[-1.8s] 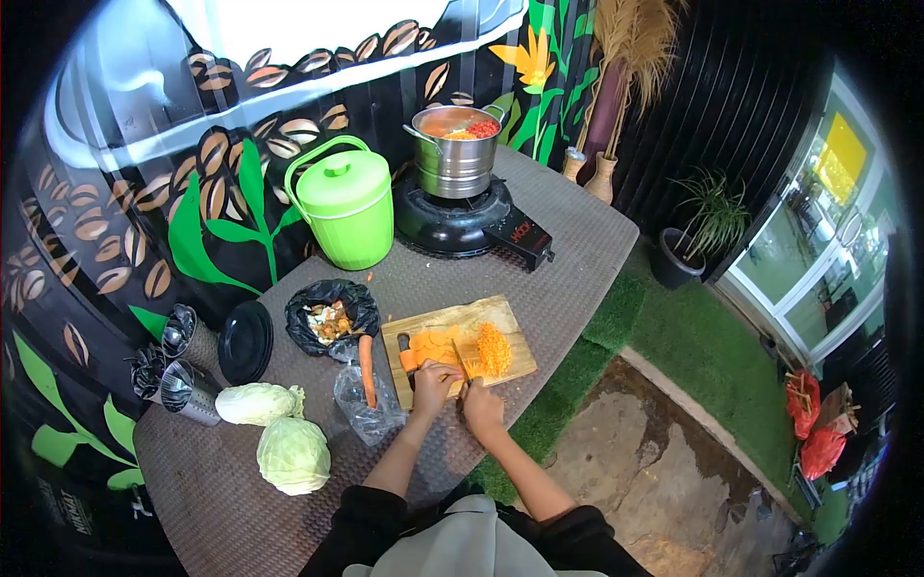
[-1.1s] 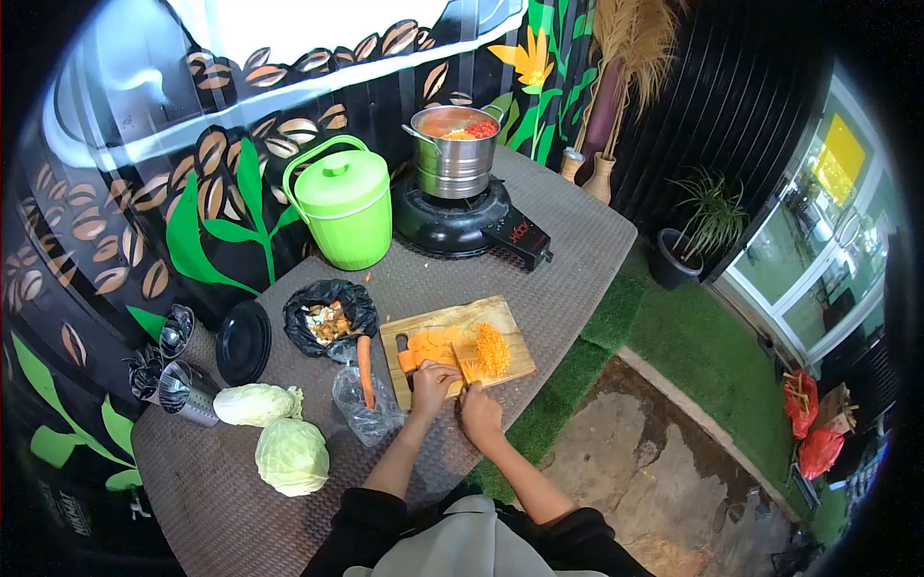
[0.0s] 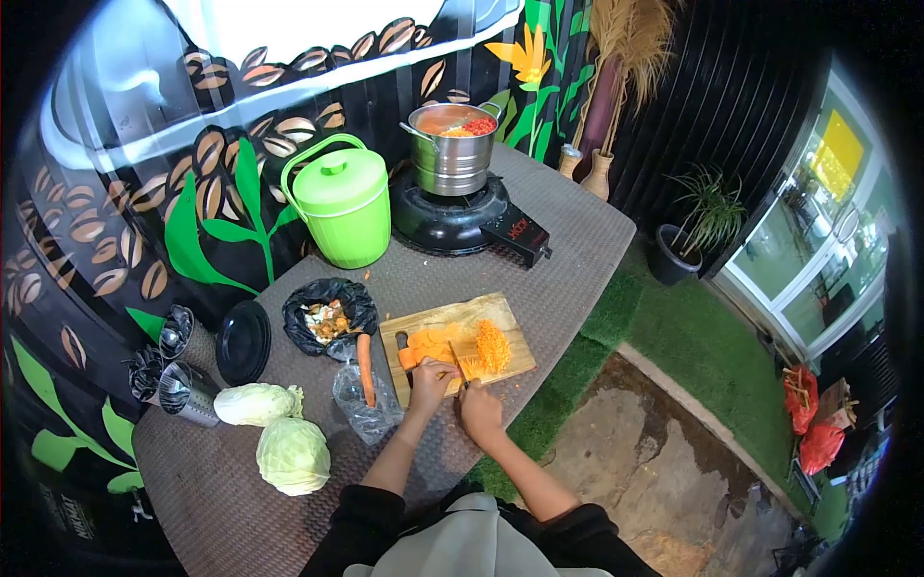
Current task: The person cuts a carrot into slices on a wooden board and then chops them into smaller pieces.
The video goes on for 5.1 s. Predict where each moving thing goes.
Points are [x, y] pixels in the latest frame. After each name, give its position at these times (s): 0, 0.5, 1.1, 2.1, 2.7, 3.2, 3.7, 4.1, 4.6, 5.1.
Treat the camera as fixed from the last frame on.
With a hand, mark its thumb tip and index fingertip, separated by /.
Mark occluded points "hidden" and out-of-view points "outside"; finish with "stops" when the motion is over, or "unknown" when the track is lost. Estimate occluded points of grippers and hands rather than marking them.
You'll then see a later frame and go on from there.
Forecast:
kitchen knife with black handle: [461, 368] [457, 362] [460, 363] [487, 367] [488, 371] [485, 367] [482, 368] [480, 364] [475, 360] [473, 362]
stack of carrot slices: [452, 381] [450, 381] [453, 382] [430, 371] [465, 368] [465, 373] stops
left hand: [456, 374]/[456, 371] [459, 375]/[455, 370] [458, 375]/[455, 369] [475, 369]/[462, 358] [477, 376]/[473, 360] [467, 376]/[462, 367] stops
right hand: [463, 390]/[475, 393] [460, 386]/[473, 391] [466, 384]/[479, 388] [493, 385]/[506, 381] [496, 387]/[506, 387] [495, 383]/[505, 389] [491, 386]/[501, 389] [490, 383]/[501, 389] [482, 379]/[494, 382] [478, 379]/[489, 384]

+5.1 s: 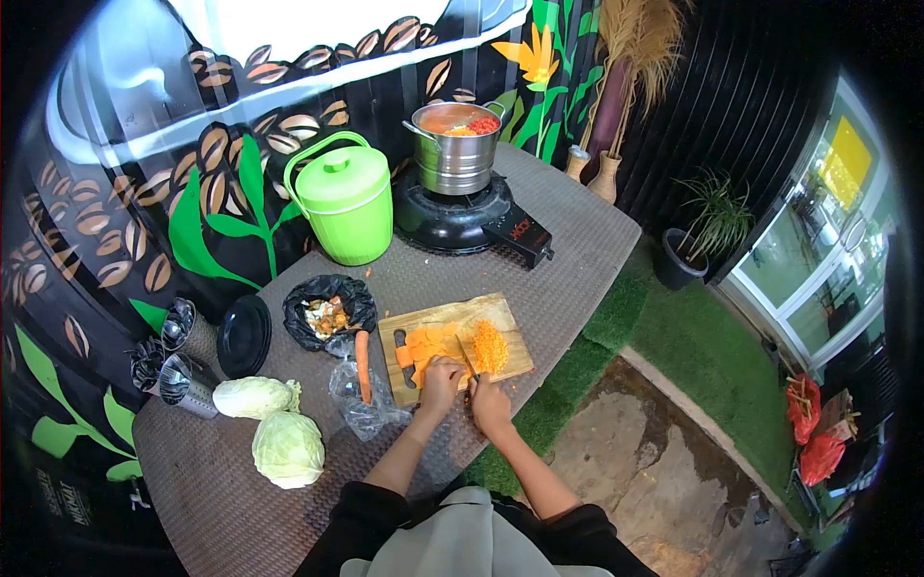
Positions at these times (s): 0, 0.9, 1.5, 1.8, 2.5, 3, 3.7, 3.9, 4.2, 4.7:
stack of carrot slices: [461, 376] [458, 377] [456, 378] [454, 380] [453, 379] [453, 381] [456, 380] [456, 379] [455, 382] [434, 351]

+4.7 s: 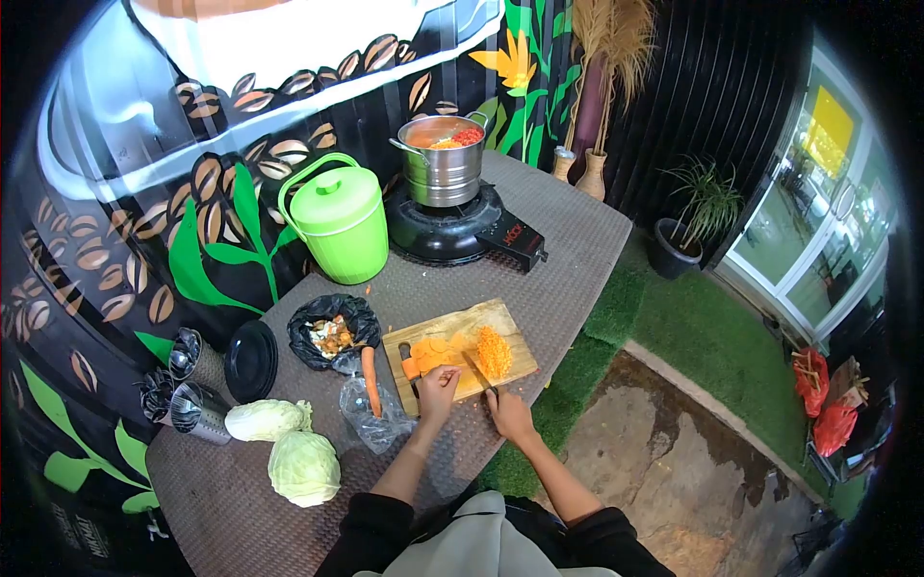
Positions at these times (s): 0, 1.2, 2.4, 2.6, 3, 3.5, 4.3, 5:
stack of carrot slices: [439, 361] [452, 365] [468, 374] [468, 372] [467, 374] stops

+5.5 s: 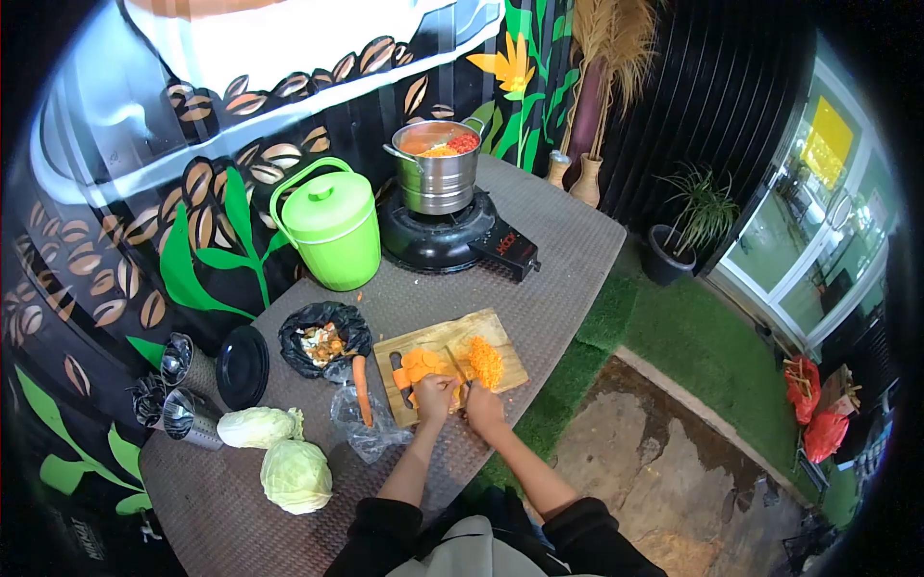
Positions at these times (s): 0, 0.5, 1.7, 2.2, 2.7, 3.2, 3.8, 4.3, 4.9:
kitchen knife with black handle: [458, 366] [458, 370] [460, 376] [473, 387] [496, 381] [499, 378] [490, 388] [475, 383] [469, 372]
stack of carrot slices: [455, 391] [455, 392] [452, 390] [436, 370] [462, 357] [460, 377] [462, 377] [456, 385] [458, 390]
left hand: [459, 381]/[456, 381] [458, 381]/[457, 382] [453, 379]/[441, 372] [478, 385]/[456, 357] [482, 353]/[473, 340] [460, 382]/[471, 373] [464, 383]/[466, 375] [461, 383]/[457, 378] [459, 382]/[457, 381]
right hand: [465, 388]/[477, 395] [464, 391]/[476, 394] [476, 397]/[489, 394] [486, 406]/[500, 403] [509, 406]/[521, 401] [511, 402]/[520, 407] [503, 409]/[511, 413] [483, 401]/[496, 406] [473, 395]/[487, 401]

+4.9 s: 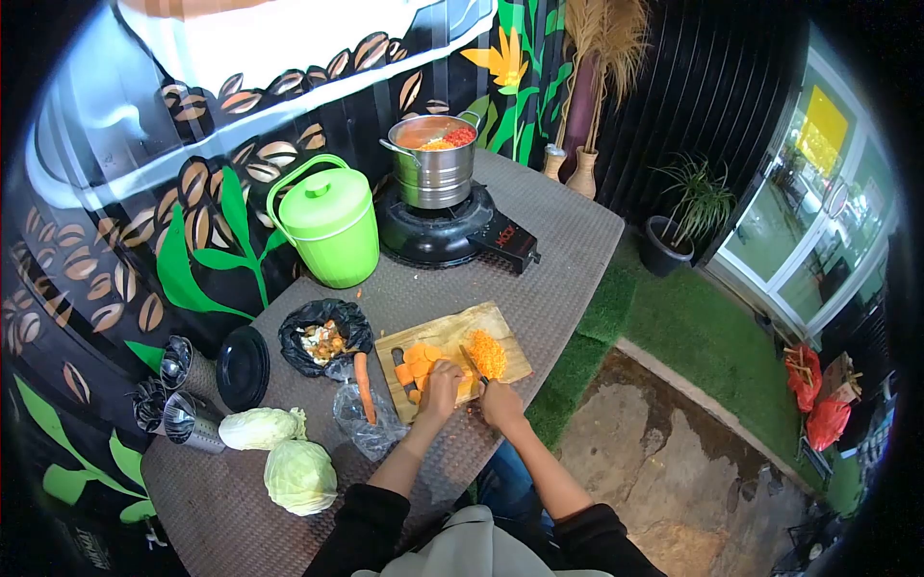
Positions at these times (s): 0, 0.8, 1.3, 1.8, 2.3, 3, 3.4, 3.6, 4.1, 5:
stack of carrot slices: [462, 384] [460, 384] [457, 385] [456, 388] [454, 384] [454, 387] [453, 388] [453, 387] [453, 386] [435, 354]
left hand: [462, 376]/[460, 375] [459, 377]/[460, 376] [455, 376]/[454, 374] [454, 382]/[456, 375] [454, 377]/[453, 375] [451, 377]/[453, 375] [452, 378]/[451, 377] [451, 378]/[450, 376] [450, 379]/[449, 376] [446, 360]/[443, 357]
right hand: [477, 389]/[491, 394] [474, 386]/[487, 390] [469, 389]/[482, 395] [467, 393]/[480, 402] [465, 388]/[479, 396] [463, 394]/[475, 403] [460, 392]/[473, 400] [461, 386]/[474, 395] [473, 386]/[480, 396] [467, 401]/[471, 407]

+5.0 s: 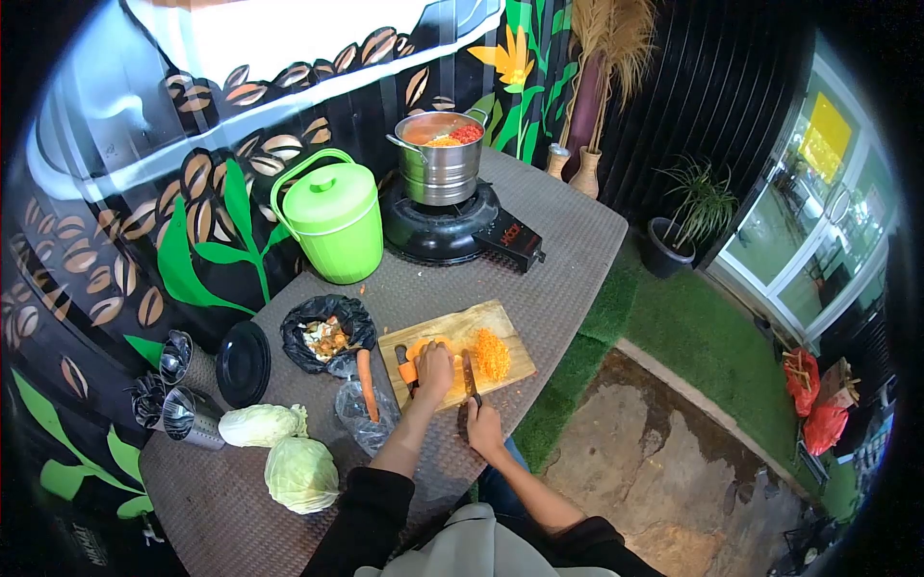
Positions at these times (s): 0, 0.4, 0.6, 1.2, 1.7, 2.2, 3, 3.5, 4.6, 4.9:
stack of carrot slices: [439, 352] [456, 362] [460, 370] [464, 378] stops
left hand: [450, 358]/[447, 355] [462, 361]/[459, 357] [464, 366]/[458, 367] [466, 371]/[461, 373] [465, 372]/[462, 367] [465, 371]/[462, 367] [464, 371]/[462, 369] [461, 369]/[460, 369] [469, 367]/[466, 366] [469, 370]/[471, 365]
right hand: [471, 400]/[475, 406] [477, 398]/[481, 405] [478, 395]/[484, 402] [480, 389]/[492, 395] [474, 389]/[486, 395] [472, 388]/[484, 396] [472, 382]/[484, 390] [485, 380]/[491, 392] [487, 388]/[492, 395] [488, 387]/[494, 392]

